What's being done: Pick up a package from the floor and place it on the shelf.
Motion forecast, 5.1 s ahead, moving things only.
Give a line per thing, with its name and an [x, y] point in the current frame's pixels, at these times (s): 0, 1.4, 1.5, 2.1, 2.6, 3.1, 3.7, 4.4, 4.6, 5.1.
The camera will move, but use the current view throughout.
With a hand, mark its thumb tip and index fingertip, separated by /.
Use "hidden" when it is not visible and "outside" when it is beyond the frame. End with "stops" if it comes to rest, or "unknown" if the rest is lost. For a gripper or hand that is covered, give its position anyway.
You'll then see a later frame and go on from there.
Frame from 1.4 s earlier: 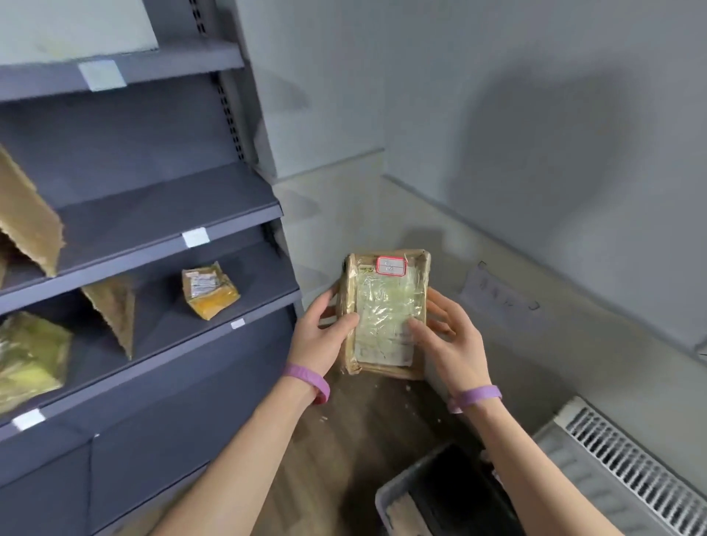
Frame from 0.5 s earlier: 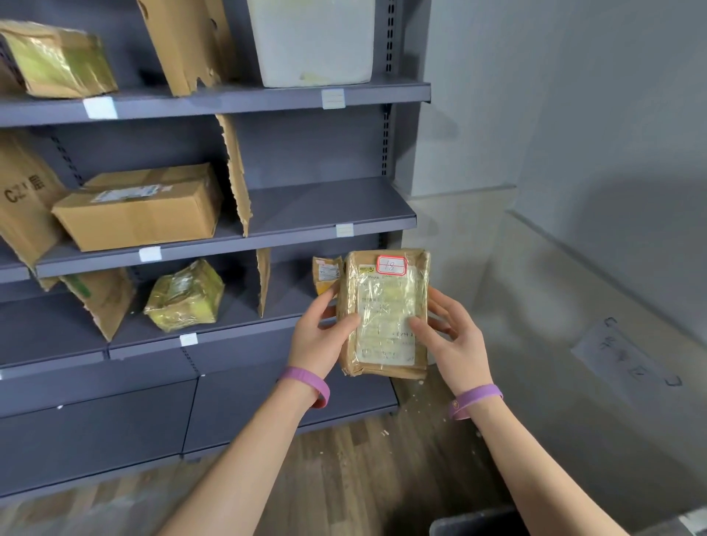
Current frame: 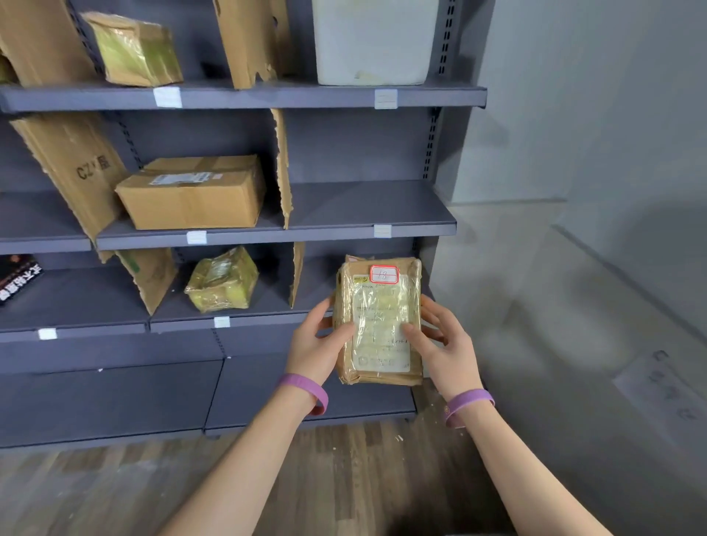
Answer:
small taped parcel with pale label and red sticker: [380, 320] outside outside outside outside outside outside outside outside outside
left hand: [353, 319]/[347, 295] outside outside outside outside outside outside outside outside outside
right hand: [403, 324]/[413, 298] outside outside outside outside outside outside outside outside outside

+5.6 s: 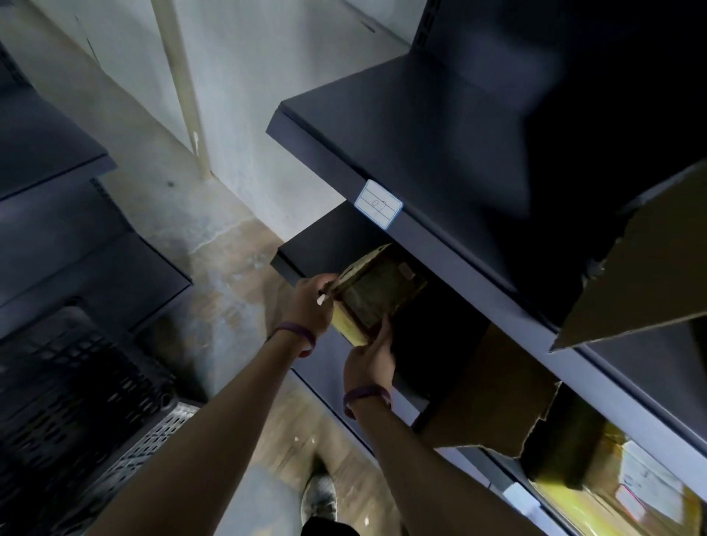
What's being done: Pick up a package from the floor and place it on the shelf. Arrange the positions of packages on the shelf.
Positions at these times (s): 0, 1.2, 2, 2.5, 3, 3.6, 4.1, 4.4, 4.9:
left hand: [328, 294]/[339, 280] [337, 320]/[339, 285] outside unknown
right hand: [363, 347]/[383, 312] [337, 365]/[370, 319] outside unknown

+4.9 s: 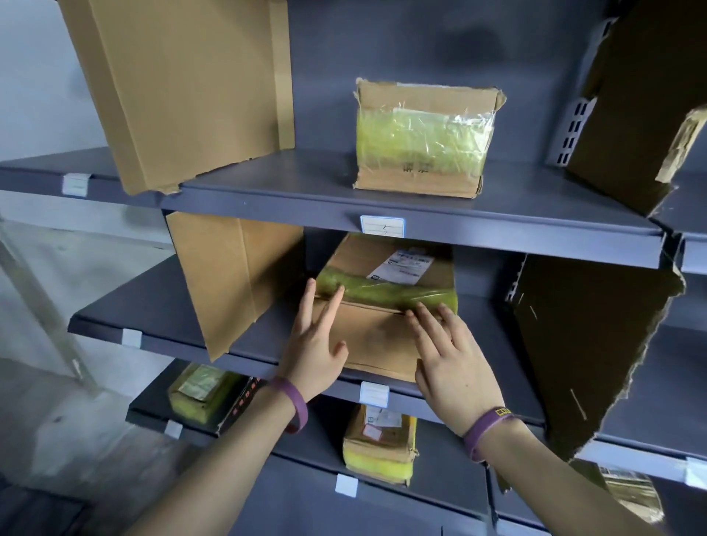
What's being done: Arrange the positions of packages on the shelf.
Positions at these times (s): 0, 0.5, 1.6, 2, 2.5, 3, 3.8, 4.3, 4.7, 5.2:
small taped parcel with pale label and red sticker: [205, 391] [205, 391] [205, 391] [205, 391] [205, 391] [205, 391] [205, 391] [195, 381] [200, 375] [204, 378]
left hand: [341, 339]/[343, 284] [348, 341]/[343, 283] [355, 473]/[360, 424] [354, 461]/[360, 414] [356, 475]/[359, 428] outside/[257, 521] [145, 447]/[154, 411] [157, 426]/[180, 382] [167, 412]/[185, 371] [147, 447]/[146, 417]
right hand: [430, 370]/[418, 319] [433, 367]/[417, 314] [415, 490]/[402, 437] [411, 474]/[405, 423] [405, 487]/[395, 435] outside/[295, 504] [158, 487]/[177, 443] [173, 439]/[197, 400] [181, 426]/[204, 390] [123, 491]/[147, 446]

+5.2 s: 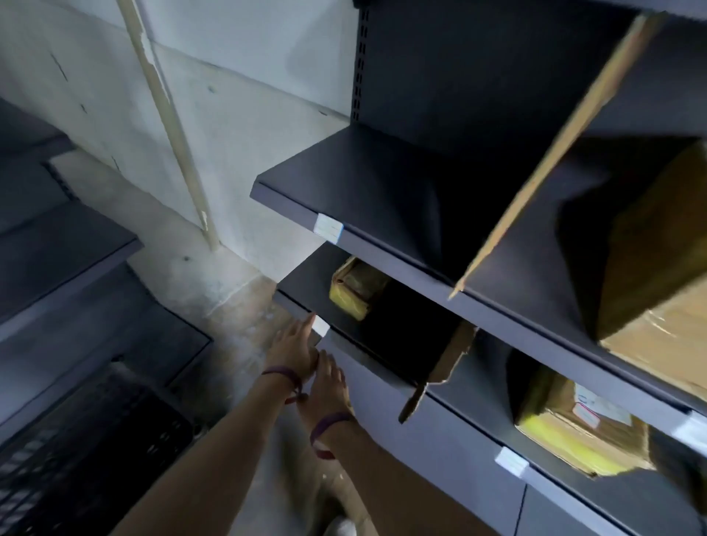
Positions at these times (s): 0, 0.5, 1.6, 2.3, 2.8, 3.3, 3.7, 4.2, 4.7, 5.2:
left hand: [313, 348]/[309, 314] [472, 503]/[450, 435] outside outside outside outside outside unknown
right hand: [300, 391]/[318, 350] outside/[509, 480] outside outside outside outside outside unknown

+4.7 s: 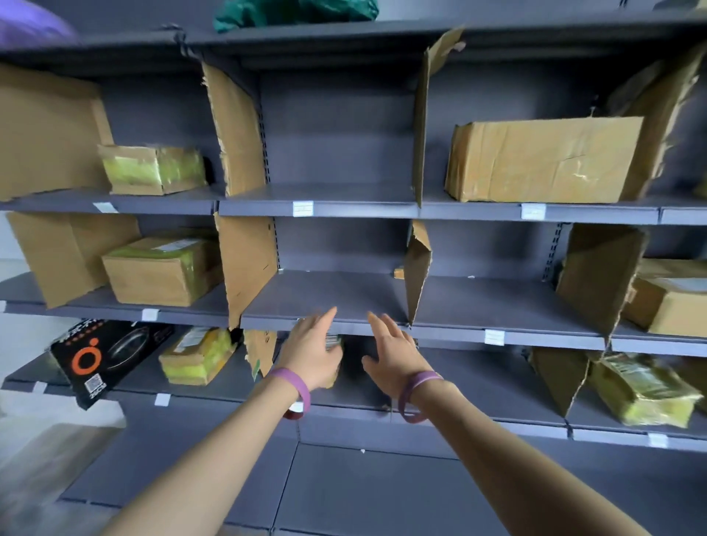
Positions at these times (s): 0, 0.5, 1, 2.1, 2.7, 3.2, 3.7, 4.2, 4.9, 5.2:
large plain brown cardboard box: [544, 160] [544, 160] [544, 160] [515, 167] [510, 166] [503, 159] stops
left hand: [335, 340]/[332, 303] [383, 319]/[382, 281] [521, 271]/[513, 236] [487, 187]/[494, 145] [483, 190]/[482, 151] [562, 190]/[560, 153] outside outside outside outside
right hand: [368, 350]/[368, 310] [439, 330]/[440, 282] [580, 281]/[574, 235] [584, 182]/[585, 148] [570, 192]/[574, 157] [619, 203]/[628, 168] outside outside outside outside

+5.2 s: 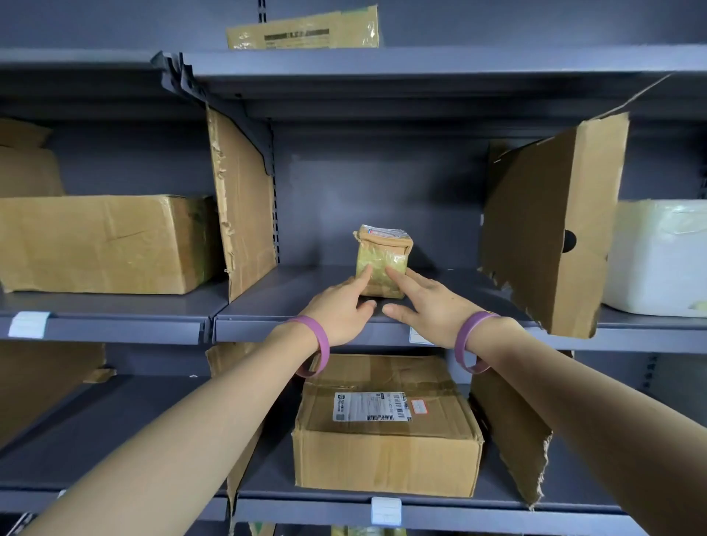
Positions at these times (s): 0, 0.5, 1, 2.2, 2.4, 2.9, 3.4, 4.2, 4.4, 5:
wide cardboard box with white shipping label: [387, 425] [387, 425] [387, 425] [381, 405] [381, 406] [375, 406] [379, 402] stops
left hand: [375, 299]/[373, 260] [371, 295]/[373, 261] [341, 390]/[358, 350] [336, 462]/[344, 405] [332, 462]/[343, 406] [330, 463]/[339, 407] [333, 460]/[343, 404] outside outside outside/[341, 535]
right hand: [382, 304]/[383, 264] [388, 299]/[394, 265] [410, 412]/[391, 383] [424, 466]/[414, 410] [426, 466]/[414, 409] [422, 467]/[406, 410] [428, 462]/[406, 409] outside outside outside

